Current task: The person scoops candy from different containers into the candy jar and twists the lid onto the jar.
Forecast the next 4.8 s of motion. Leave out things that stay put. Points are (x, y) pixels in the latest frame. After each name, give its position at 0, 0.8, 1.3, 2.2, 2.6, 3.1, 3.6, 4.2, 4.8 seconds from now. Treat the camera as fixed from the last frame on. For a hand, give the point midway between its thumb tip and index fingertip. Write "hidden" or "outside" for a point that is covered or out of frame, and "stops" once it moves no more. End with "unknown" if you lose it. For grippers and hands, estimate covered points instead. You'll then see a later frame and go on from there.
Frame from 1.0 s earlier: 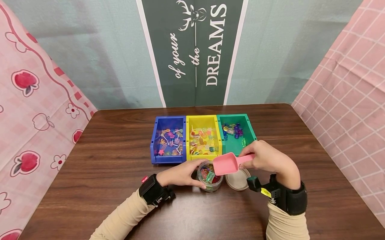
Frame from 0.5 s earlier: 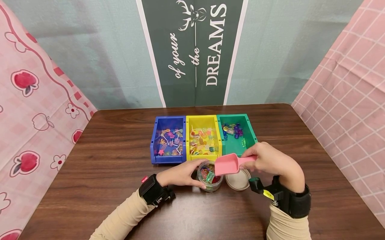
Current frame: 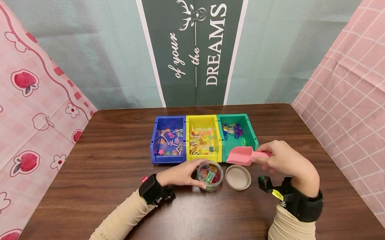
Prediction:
pink plastic scoop: (245, 156) (248, 146) (243, 147) (241, 146) (241, 141) (240, 139) (240, 138) (237, 137) (237, 136)
right hand: (259, 163) (260, 153) (258, 153) (250, 147) (252, 146) (251, 147) (249, 147) (245, 145) (245, 143)

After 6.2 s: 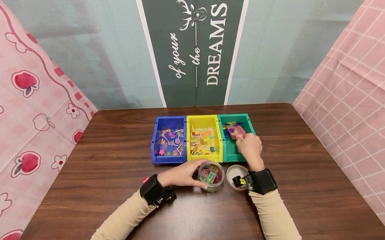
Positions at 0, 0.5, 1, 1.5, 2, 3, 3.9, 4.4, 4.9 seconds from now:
pink plastic scoop: (238, 133) (237, 133) (237, 132) (237, 131) (239, 129) (241, 132) (245, 137) (243, 147) (239, 155)
bunch of purple, pink and green candies: (233, 130) (232, 130) (232, 129) (232, 128) (233, 127) (233, 130) (235, 135) (233, 147) (228, 157)
right hand: (244, 142) (242, 142) (242, 138) (244, 138) (249, 136) (252, 140) (260, 147) (260, 154) (257, 163)

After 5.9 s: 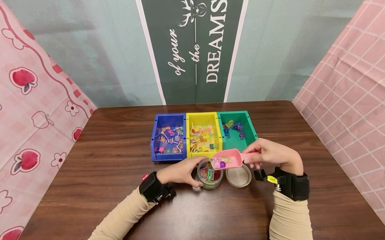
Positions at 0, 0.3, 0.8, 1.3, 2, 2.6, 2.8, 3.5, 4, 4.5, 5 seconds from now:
pink plastic scoop: (233, 159) (232, 160) (229, 160) (229, 160) (233, 159) (247, 145) (248, 141) (238, 144) (236, 144) (235, 141) (236, 139)
bunch of purple, pink and green candies: (222, 162) (221, 164) (216, 167) (207, 175) stops

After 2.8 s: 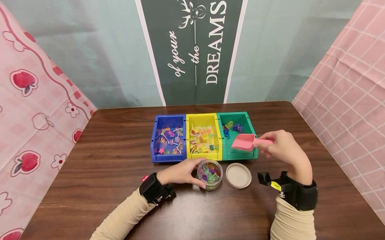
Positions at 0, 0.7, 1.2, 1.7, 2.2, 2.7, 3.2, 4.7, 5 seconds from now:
pink plastic scoop: (248, 142) (238, 145) (235, 145) (235, 142) (236, 140) (236, 141) (233, 137) (233, 135) (234, 134)
right hand: (261, 147) (248, 149) (244, 149) (244, 148) (246, 147) (244, 148) (240, 146) (242, 143) (245, 139)

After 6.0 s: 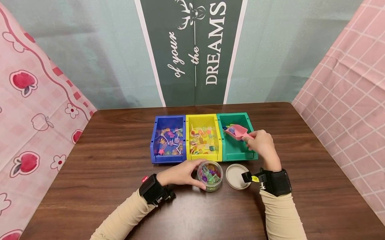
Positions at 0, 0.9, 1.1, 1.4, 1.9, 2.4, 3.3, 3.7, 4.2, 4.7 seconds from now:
pink plastic scoop: (239, 133) (243, 140) (241, 146) (237, 155) (233, 160) (231, 161) (231, 160) (236, 160) (249, 151) (242, 142)
bunch of blue-violet candies: (232, 131) (233, 141) (230, 147) (227, 159) (223, 165) (222, 166) (211, 173) stops
right hand: (250, 139) (260, 148) (258, 154) (253, 162) (248, 167) (246, 169) (247, 167) (251, 168) (264, 160) (253, 148)

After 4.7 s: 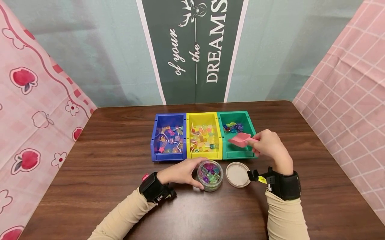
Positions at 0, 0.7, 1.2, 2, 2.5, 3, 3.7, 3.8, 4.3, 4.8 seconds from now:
pink plastic scoop: (242, 140) (235, 135) (233, 132) (232, 131) (233, 131) (235, 129) (240, 130) (241, 130) (242, 134) (240, 141)
bunch of red and yellow candies: hidden hidden hidden (228, 129) (229, 128) (230, 126) (232, 126) (233, 126) (232, 132) (229, 140)
right hand: (254, 146) (243, 140) (241, 137) (239, 141) (240, 138) (245, 136) (252, 137) (253, 138) (257, 144) (256, 150)

